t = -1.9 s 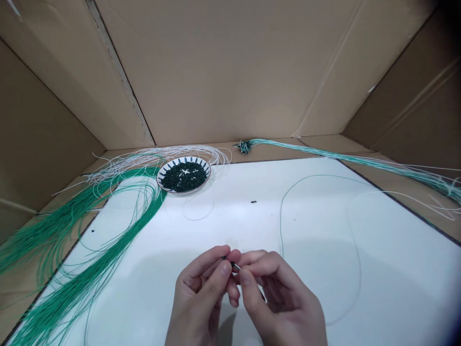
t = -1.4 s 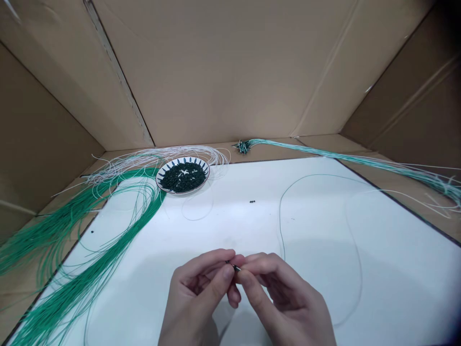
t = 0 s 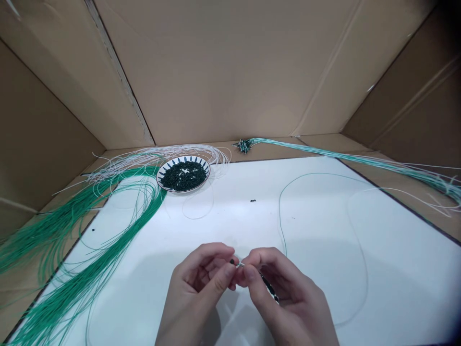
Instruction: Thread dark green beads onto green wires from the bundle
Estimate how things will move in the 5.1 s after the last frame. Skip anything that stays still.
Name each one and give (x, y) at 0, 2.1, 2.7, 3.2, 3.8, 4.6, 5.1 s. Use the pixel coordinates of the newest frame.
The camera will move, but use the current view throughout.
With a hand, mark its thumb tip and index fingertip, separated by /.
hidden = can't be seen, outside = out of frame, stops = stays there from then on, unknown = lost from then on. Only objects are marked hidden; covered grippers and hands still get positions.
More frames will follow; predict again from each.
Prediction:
small cluster of dark green beads: (233, 262) (237, 273) (237, 276) (242, 276) (244, 280) (243, 274) (244, 278)
left hand: (238, 259)/(232, 254) (242, 270)/(241, 273) (236, 272)/(242, 276) (241, 269)/(244, 291) (244, 267)/(241, 293) (243, 268)/(240, 275) (240, 277)/(242, 286)
right hand: (240, 260)/(245, 281) (246, 278)/(245, 287) (241, 276)/(242, 290) (243, 274)/(242, 284) (238, 282)/(241, 291) (256, 273)/(256, 292) (253, 279)/(253, 297)

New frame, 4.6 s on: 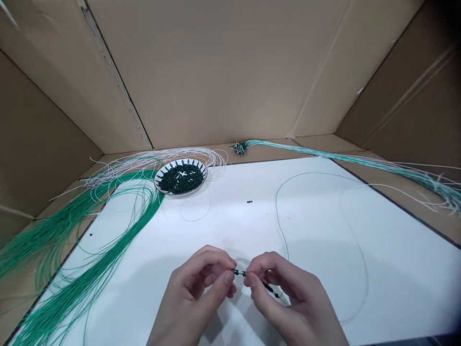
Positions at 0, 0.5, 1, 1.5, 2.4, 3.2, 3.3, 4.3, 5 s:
green and white wire strand with dark beads: (265, 284) (264, 284) (263, 283) (263, 290) (292, 298) (333, 279) (328, 282) (312, 307) (275, 284)
small cluster of dark green beads: (249, 202) (249, 202) (249, 202) (249, 202) (249, 202) (249, 202) (248, 200) (256, 286) (240, 268)
left hand: (238, 267)/(235, 274) (237, 276)/(238, 285) (236, 273)/(241, 283) (237, 268)/(239, 286) (255, 268)/(254, 287) (258, 204)/(252, 195) (258, 200)/(253, 191) (268, 295)/(258, 285) (245, 266)/(241, 267)
right hand: (252, 272)/(252, 291) (249, 279)/(249, 296) (244, 278)/(237, 283) (244, 281)/(243, 285) (271, 295)/(264, 286) (308, 262)/(309, 270) (306, 265)/(308, 273) (283, 293)/(278, 302) (252, 271)/(251, 282)

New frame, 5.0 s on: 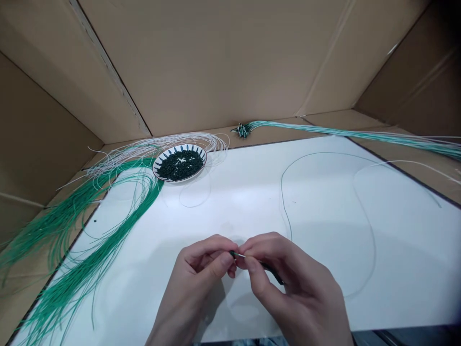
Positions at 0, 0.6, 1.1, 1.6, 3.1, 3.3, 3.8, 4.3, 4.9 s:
green and white wire strand with dark beads: (271, 270) (268, 272) (272, 273) (274, 271) (272, 277) (275, 278) (274, 279) (276, 275) (276, 276)
small cluster of dark green beads: (233, 254) (230, 257) (233, 259) (234, 258) (236, 257) (238, 258) (239, 258) (242, 253) (245, 259)
left hand: (237, 252)/(235, 252) (233, 252)/(234, 255) (235, 256)/(235, 261) (241, 253)/(238, 261) (244, 251)/(238, 267) (244, 254)/(239, 268) (244, 253)/(238, 267) (248, 252)/(242, 261) (256, 257)/(248, 260)
right hand: (247, 257)/(244, 268) (247, 264)/(246, 273) (249, 263)/(249, 277) (247, 263)/(246, 274) (247, 265)/(240, 276) (247, 265)/(242, 275) (246, 264)/(243, 276) (250, 258)/(255, 272) (251, 259)/(259, 274)

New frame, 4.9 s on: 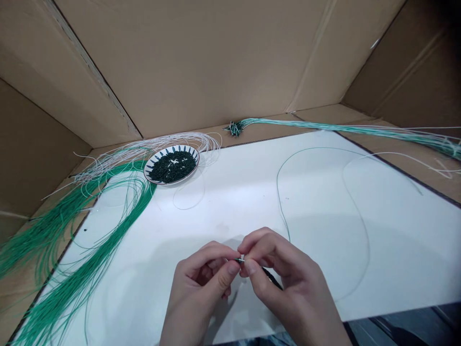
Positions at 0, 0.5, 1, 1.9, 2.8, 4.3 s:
green and white wire strand with dark beads: (270, 276) (267, 273) (269, 279) (261, 281) (267, 282) hidden
small cluster of dark green beads: (239, 260) (234, 258) (237, 263) (227, 265) (226, 259) hidden
left hand: (248, 259)/(242, 262) (240, 250)/(237, 265) (250, 261)/(242, 261) (232, 261)/(232, 270) (237, 257)/(235, 262) unknown
right hand: (245, 260)/(253, 275) (242, 261)/(243, 272) (240, 259)/(250, 283) (237, 270)/(231, 282) (236, 273)/(234, 284) unknown

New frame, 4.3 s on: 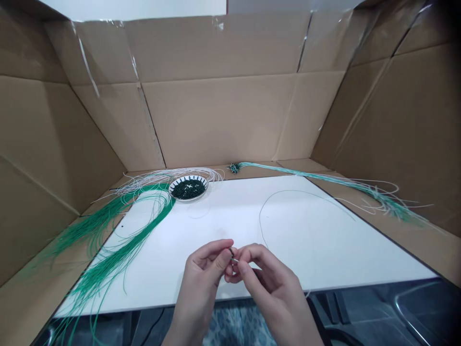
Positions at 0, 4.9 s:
small cluster of dark green beads: (232, 256) (239, 270)
left hand: (232, 249)/(229, 244) (246, 271)/(236, 266)

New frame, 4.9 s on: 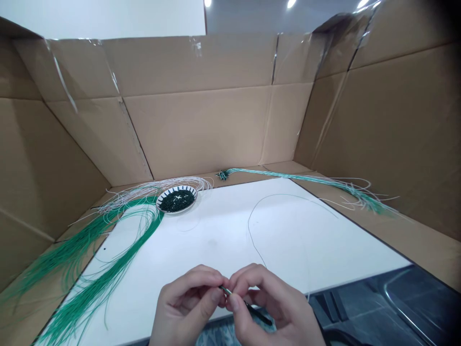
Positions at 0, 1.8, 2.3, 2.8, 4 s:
green and white wire strand with dark beads: hidden hidden hidden (253, 301) (208, 274)
small cluster of dark green beads: (223, 288) (225, 295) (224, 291) hidden (183, 265)
left hand: (229, 289)/(221, 284) (226, 294)/(228, 295) (228, 290)/(224, 282) (224, 278)/(226, 292) (174, 252)/(176, 265)

